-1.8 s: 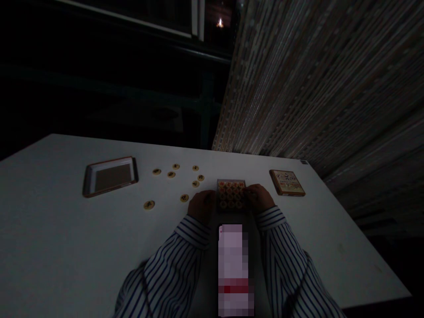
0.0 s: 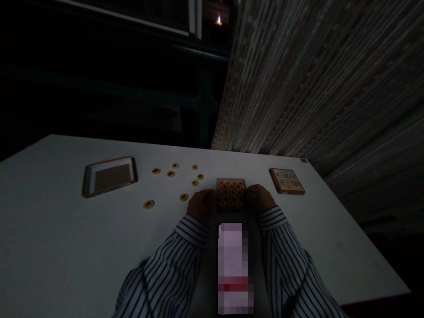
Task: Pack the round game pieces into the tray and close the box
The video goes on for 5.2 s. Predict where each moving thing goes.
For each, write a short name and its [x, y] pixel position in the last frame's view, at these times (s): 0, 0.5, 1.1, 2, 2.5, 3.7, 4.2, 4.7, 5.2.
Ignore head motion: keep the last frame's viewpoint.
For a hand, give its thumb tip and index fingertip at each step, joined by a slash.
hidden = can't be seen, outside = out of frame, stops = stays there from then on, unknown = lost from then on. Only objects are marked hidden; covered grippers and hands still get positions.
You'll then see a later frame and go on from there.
round wooden game piece: [149, 204] [149, 204] [149, 204] [149, 204] hidden [150, 207] [146, 206] [148, 203] [162, 201]
left hand: [213, 193]/[214, 192] [213, 194]/[214, 192] [213, 195]/[213, 193] [209, 204]/[210, 205] [173, 199]/[174, 194] [154, 209]/[150, 202] [150, 207]/[146, 199] [158, 205]/[149, 200] [172, 205]/[166, 195]
right hand: [246, 195]/[244, 193] [247, 194]/[245, 190] [254, 191]/[250, 191] [254, 188]/[252, 189] [239, 185]/[235, 182] [166, 206]/[165, 203] [169, 207]/[167, 202] [176, 205]/[174, 199] [189, 201]/[184, 193]

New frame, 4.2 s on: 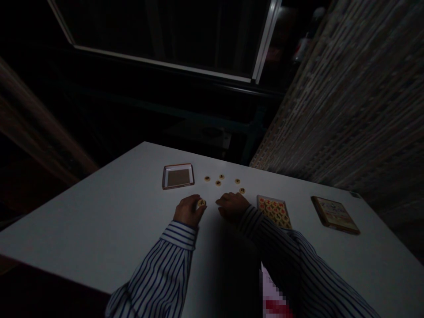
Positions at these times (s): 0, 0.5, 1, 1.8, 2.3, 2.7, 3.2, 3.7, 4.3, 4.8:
round wooden game piece: [201, 204] [208, 201] [221, 202] [251, 200] [263, 207] [270, 209] [275, 206] [294, 203] [288, 204] [285, 204]
left hand: [204, 206]/[201, 198] [216, 204]/[208, 200] [230, 207]/[223, 198] [259, 207]/[253, 202] [265, 206]/[263, 204] [273, 208]/[269, 205] [270, 204]/[268, 205] [263, 209]/[263, 208] [260, 210]/[260, 208] [260, 210]/[260, 208]
right hand: [221, 209]/[217, 205] [228, 208]/[224, 203] [241, 208]/[235, 200] [264, 210]/[258, 200] [268, 212]/[262, 205] [269, 216]/[265, 204] [275, 212]/[273, 203] [292, 207]/[291, 200] [288, 210]/[285, 205] [285, 211]/[282, 205]

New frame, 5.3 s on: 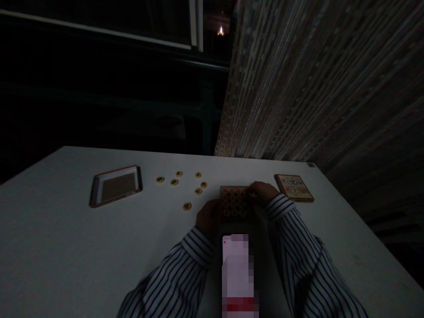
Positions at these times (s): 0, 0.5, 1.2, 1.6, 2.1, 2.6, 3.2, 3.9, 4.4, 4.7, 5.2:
left hand: [221, 205]/[223, 202] [221, 206]/[223, 203] [221, 206]/[223, 203] [221, 206]/[223, 203] [221, 206]/[223, 203] [221, 206]/[223, 203] [223, 208]/[225, 201] [227, 213]/[227, 202] stops
right hand: [249, 199]/[247, 193] [249, 194]/[246, 191] [249, 196]/[246, 193] [250, 196]/[247, 194] [250, 196]/[247, 194] [251, 195]/[248, 191] [252, 193]/[249, 185] [253, 193]/[248, 186] [253, 197]/[247, 193] [253, 198]/[248, 194] [254, 202]/[252, 199]

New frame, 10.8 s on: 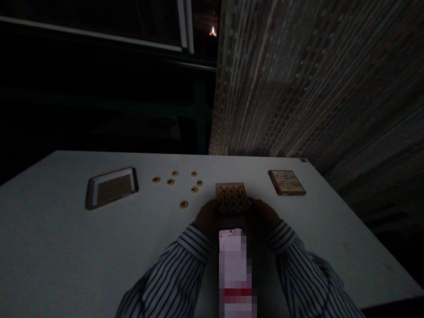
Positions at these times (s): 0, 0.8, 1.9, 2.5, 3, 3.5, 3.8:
left hand: [220, 214]/[224, 202] [219, 215]/[222, 202] [221, 214]/[221, 202] [198, 207]/[196, 198] [184, 210]/[181, 200] stops
right hand: [247, 212]/[244, 200] [247, 212]/[243, 200] [247, 212]/[243, 200] [247, 205]/[244, 199] [208, 204]/[204, 200] [192, 211]/[191, 206] [192, 212]/[190, 207]

